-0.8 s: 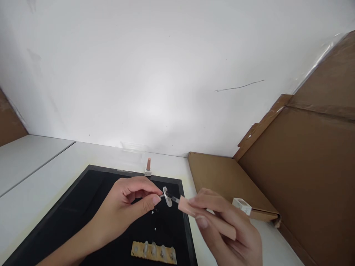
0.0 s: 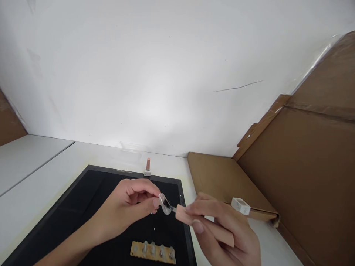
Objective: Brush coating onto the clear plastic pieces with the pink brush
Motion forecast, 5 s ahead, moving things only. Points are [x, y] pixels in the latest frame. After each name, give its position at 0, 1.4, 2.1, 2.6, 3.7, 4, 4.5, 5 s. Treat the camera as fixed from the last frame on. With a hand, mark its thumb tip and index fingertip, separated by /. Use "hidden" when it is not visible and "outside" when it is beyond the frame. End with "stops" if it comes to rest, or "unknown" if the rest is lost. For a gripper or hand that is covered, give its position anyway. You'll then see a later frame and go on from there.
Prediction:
pink-handled brush: [203, 225] [208, 226] [203, 214] [199, 226] [212, 221] [204, 219] [205, 230] [214, 232]
clear plastic nail tip on a small stem: [165, 204] [161, 197] [165, 208] [168, 206] [169, 206] [172, 209] stops
left hand: [161, 200]/[164, 205] [162, 191]/[160, 206] [161, 197]/[161, 215] [157, 194]/[167, 207] [158, 196]/[168, 206] [160, 199]/[171, 207] stops
right hand: [196, 211]/[191, 219] [195, 210]/[193, 222] [193, 206]/[184, 203] [192, 220]/[181, 225] [200, 211]/[188, 214] [196, 211]/[183, 216] [197, 219]/[186, 230] [201, 218]/[192, 227]

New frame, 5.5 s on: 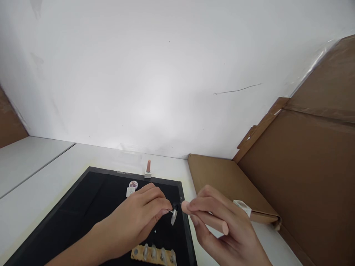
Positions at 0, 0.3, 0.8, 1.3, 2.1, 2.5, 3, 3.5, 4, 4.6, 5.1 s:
pink-handled brush: [204, 217] [207, 235] [212, 226] [208, 215] [197, 213] [201, 234] [200, 228] [203, 231] [206, 224] [201, 228] [206, 221]
clear plastic nail tip on a small stem: [175, 214] [174, 210] [175, 214] [173, 211] [170, 202] [169, 198] [166, 195] stops
left hand: [164, 206]/[173, 213] [165, 202]/[172, 209] [165, 204]/[172, 212] [162, 203]/[170, 210] [159, 196]/[167, 201] [156, 194]/[167, 196] [155, 193]/[165, 194] [155, 194]/[167, 195] [155, 193]/[166, 194] [155, 192]/[165, 193] [154, 193]/[164, 193]
right hand: [196, 207]/[185, 212] [200, 225]/[190, 237] [200, 214]/[190, 220] [198, 207]/[190, 211] [189, 205]/[182, 205] [191, 216]/[187, 228] [188, 217]/[182, 221] [193, 215]/[187, 223] [194, 212]/[187, 213] [191, 218]/[186, 220] [192, 214]/[187, 211]

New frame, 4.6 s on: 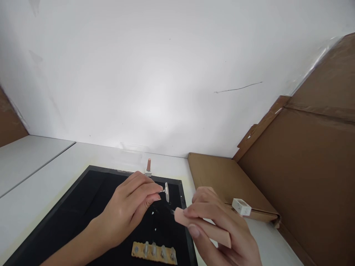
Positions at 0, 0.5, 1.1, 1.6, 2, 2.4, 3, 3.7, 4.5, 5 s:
pink-handled brush: [201, 226] [206, 219] [210, 223] [198, 215] [197, 218] [191, 222] [196, 215] [199, 224] [202, 231] [205, 228]
left hand: [155, 190]/[164, 190] [154, 191]/[163, 191] [153, 191]/[164, 192] [153, 190]/[166, 189] [153, 188]/[165, 188] [153, 188]/[166, 188] [154, 192]/[166, 199] [154, 191]/[165, 194] [154, 193]/[165, 196] [154, 193]/[165, 197]
right hand: [191, 216]/[186, 218] [192, 212]/[187, 209] [193, 213]/[190, 211] [187, 214]/[179, 199] [184, 217]/[176, 203] [181, 219]/[175, 213] [184, 205]/[180, 204] [188, 216]/[181, 216] [190, 219]/[186, 224] [192, 216]/[187, 216]

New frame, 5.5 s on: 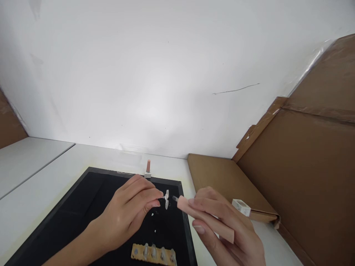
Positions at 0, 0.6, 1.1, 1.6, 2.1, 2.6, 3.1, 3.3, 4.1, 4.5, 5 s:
pink-handled brush: [204, 218] [201, 231] [203, 223] [203, 224] [203, 232] [202, 228] [203, 223] [202, 222] [203, 232] [203, 225] [198, 223]
right hand: [191, 215]/[184, 206] [190, 217]/[186, 222] [190, 217]/[185, 215] [191, 218]/[186, 217] [190, 218]/[186, 223] [189, 219]/[184, 219] [189, 218]/[185, 216] [189, 219]/[184, 216] [191, 220]/[187, 225] [191, 216]/[187, 218] [189, 214]/[186, 216]

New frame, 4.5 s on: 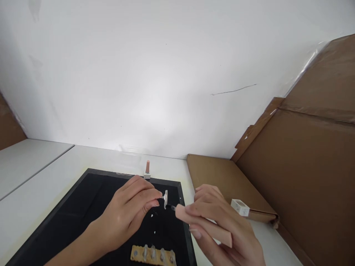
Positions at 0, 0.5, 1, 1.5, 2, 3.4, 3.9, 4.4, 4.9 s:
pink-handled brush: [202, 225] [198, 223] [200, 210] [197, 226] [199, 213] [193, 230] [204, 227] [195, 216] [194, 213]
clear plastic nail tip on a small stem: [166, 199] [168, 206] [168, 207] [169, 201] [169, 203] [167, 197] [163, 190] [165, 198] [163, 196]
left hand: [153, 195]/[164, 198] [157, 196]/[168, 202] [156, 197]/[168, 204] [157, 196]/[168, 200] [157, 198]/[167, 202] [154, 192]/[166, 194] [156, 187]/[161, 191] [164, 195]/[167, 202] [163, 193]/[164, 203]
right hand: [191, 216]/[186, 218] [189, 214]/[186, 216] [191, 207]/[181, 196] [188, 214]/[181, 218] [192, 205]/[181, 197] [184, 219]/[174, 218] [196, 216]/[188, 220] [187, 213]/[177, 206] [187, 206]/[176, 206]

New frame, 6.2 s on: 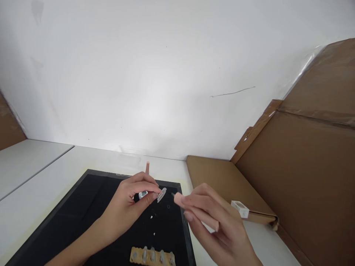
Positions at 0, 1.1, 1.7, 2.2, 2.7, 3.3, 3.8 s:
pink-handled brush: [195, 211] [191, 229] [193, 208] [191, 225] [193, 212] [193, 216] [194, 215]
clear plastic nail tip on a small stem: [161, 195] [164, 196] [164, 203] [167, 200] [166, 204] stops
left hand: [156, 190]/[165, 195] [158, 189]/[167, 197] [157, 195]/[166, 203] [158, 191]/[169, 201] [158, 196]/[168, 205] [157, 194]/[168, 201] [156, 194]/[165, 203]
right hand: [189, 208]/[178, 202] [185, 218]/[171, 221] [190, 203]/[176, 196] [186, 213]/[173, 218] [190, 204]/[177, 200] [187, 207]/[174, 202] [188, 209]/[174, 201]

